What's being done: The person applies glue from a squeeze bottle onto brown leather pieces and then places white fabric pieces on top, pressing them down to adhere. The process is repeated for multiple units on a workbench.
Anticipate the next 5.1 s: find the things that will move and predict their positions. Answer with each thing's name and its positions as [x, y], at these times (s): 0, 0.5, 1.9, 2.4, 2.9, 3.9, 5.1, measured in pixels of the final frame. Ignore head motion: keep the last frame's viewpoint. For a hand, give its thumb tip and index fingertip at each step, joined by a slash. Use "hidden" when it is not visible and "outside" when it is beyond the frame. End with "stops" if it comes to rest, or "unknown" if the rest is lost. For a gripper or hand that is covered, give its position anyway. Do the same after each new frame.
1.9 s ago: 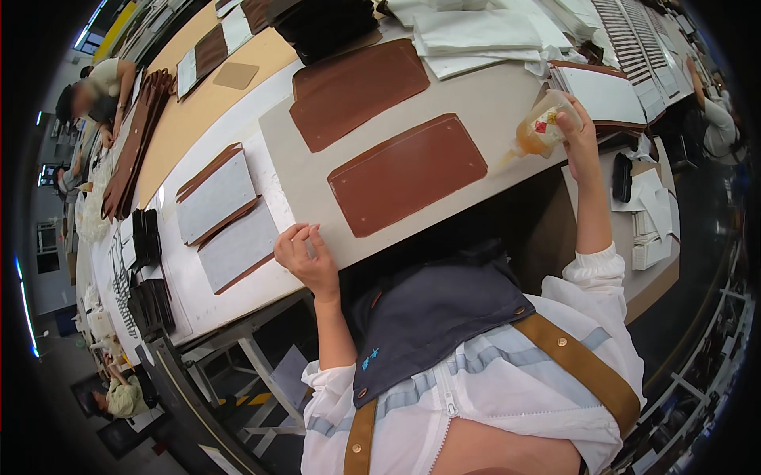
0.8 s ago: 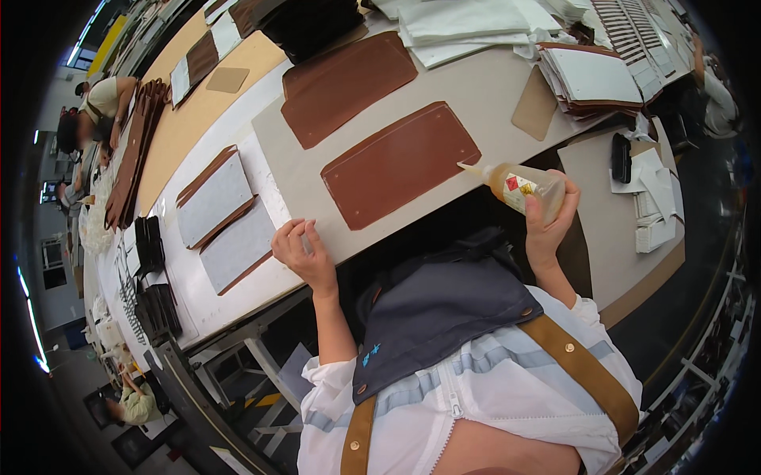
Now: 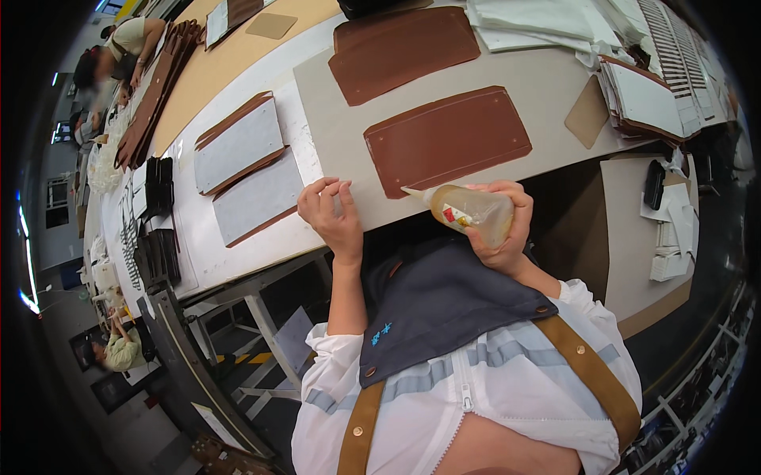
glue squeeze bottle: [467, 210] [575, 123] [586, 126] stops
white fabric piece: [529, 14] [529, 14] outside [553, 88] [481, 227] [448, 174] [447, 137]
left hand: [345, 184]/[345, 186] [343, 185]/[345, 188] [345, 184]/[345, 186] [437, 150]/[406, 107] [418, 192]/[422, 198] [373, 183]/[374, 200] [383, 161]/[379, 144]
right hand: [459, 228]/[495, 194] [603, 147]/[597, 132] outside [555, 44]/[565, 16] [504, 242]/[498, 215] [518, 137]/[509, 135] [512, 95]/[512, 102]

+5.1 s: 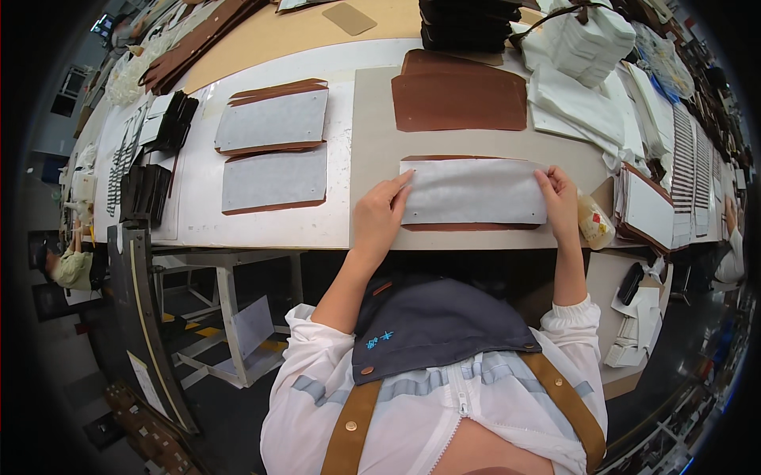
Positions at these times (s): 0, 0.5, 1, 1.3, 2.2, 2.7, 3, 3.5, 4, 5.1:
left hand: [408, 191]/[410, 174] [409, 189]/[408, 175] [407, 191]/[405, 175] [406, 192]/[404, 175] [403, 196]/[403, 177] [467, 203]/[473, 177] [470, 206]/[471, 176] [514, 235]/[510, 183] [522, 235]/[521, 182] [412, 258]/[409, 211]
right hand: [537, 172]/[535, 178] [535, 171]/[535, 175] [532, 188]/[531, 172] [532, 190]/[531, 180] [531, 190]/[532, 179] [495, 199]/[492, 179] [496, 195]/[493, 175] [558, 211]/[558, 194] [536, 227]/[537, 206] [434, 247]/[427, 214]

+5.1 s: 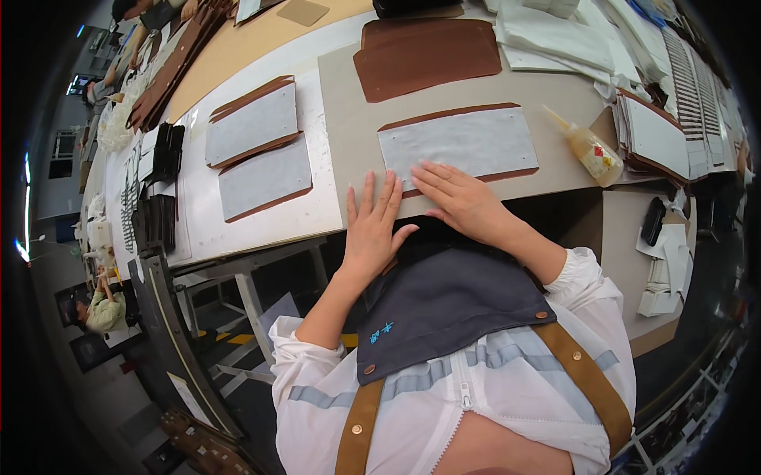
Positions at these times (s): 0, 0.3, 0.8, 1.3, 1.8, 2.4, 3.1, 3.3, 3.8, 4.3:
glue squeeze bottle: [592, 154] [592, 154] [592, 154] [592, 154] [592, 154] [592, 154] [592, 154] [587, 155] [612, 150] [585, 141]
brown leather piece: [458, 148] [458, 148] [458, 148] [458, 148] [456, 152] [243, 124] [253, 122] stops
white fabric piece: [458, 147] [458, 147] [458, 145] [454, 147] [456, 150] [243, 126] [252, 124] stops
brown leather piece: [428, 63] [428, 63] [428, 63] [428, 63] [428, 63] [428, 63] [427, 56] [434, 48] [463, 131] [467, 143]
left hand: [413, 227]/[398, 179] [412, 227]/[392, 176] [436, 170]/[421, 129] [412, 184]/[379, 143] [394, 149]/[387, 151] [192, 130]/[190, 136] [420, 85]/[418, 73] [417, 81]/[417, 74] [445, 167]/[455, 158] [462, 205]/[465, 183]
right hand: [431, 212]/[416, 179] [438, 212]/[423, 177] [458, 180]/[462, 125] [492, 166]/[516, 117] [504, 160]/[531, 117] [506, 158]/[527, 119] [575, 168]/[595, 146] [604, 169]/[632, 159] [624, 164]/[633, 154] [587, 143]/[608, 143]

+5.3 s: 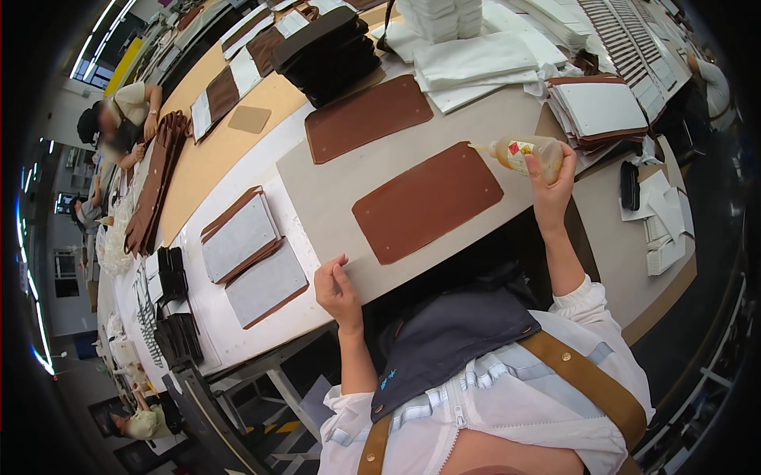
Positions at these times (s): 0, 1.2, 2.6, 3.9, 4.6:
glue squeeze bottle: [526, 156] [435, 193] [403, 191] [514, 102] [541, 144]
right hand: [525, 155]/[550, 144] [430, 203]/[454, 168] [402, 192]/[397, 156] [518, 92]/[518, 73] [546, 124]/[543, 103]

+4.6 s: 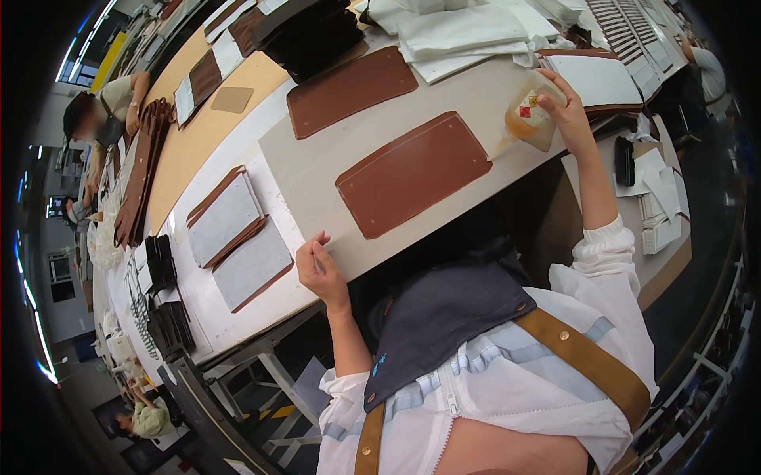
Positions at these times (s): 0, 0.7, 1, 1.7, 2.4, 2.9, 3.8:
glue squeeze bottle: [531, 115] [558, 186] [549, 190] [470, 228] [481, 162] [536, 123] hidden
right hand: [536, 94]/[533, 74] [562, 187]/[585, 175] [543, 194]/[575, 180] [467, 241]/[503, 209] [527, 172]/[521, 145] [541, 104]/[561, 91] [430, 50]/[430, 44]

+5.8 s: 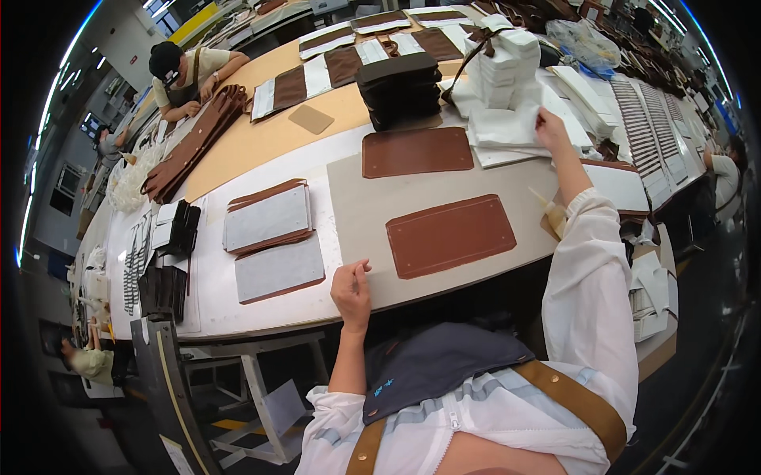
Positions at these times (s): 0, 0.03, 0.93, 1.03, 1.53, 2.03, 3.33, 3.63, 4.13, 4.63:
white fabric piece: [509, 125] [519, 121] [442, 250] [432, 252] [439, 255] [449, 254] [448, 237] stops
left hand: [359, 266]/[364, 262] [361, 264]/[366, 259] [441, 211]/[430, 203] [429, 214]/[419, 207] [369, 243]/[372, 247] [390, 265]/[374, 239] [398, 253]/[391, 242] stops
right hand: [531, 110]/[529, 110] [551, 104]/[548, 102] [467, 248]/[432, 237] [448, 287]/[432, 266] [492, 244]/[484, 241] [497, 231]/[490, 232] [493, 209]/[489, 207] [498, 215]/[496, 196] [496, 219]/[496, 210] [496, 219]/[496, 210]

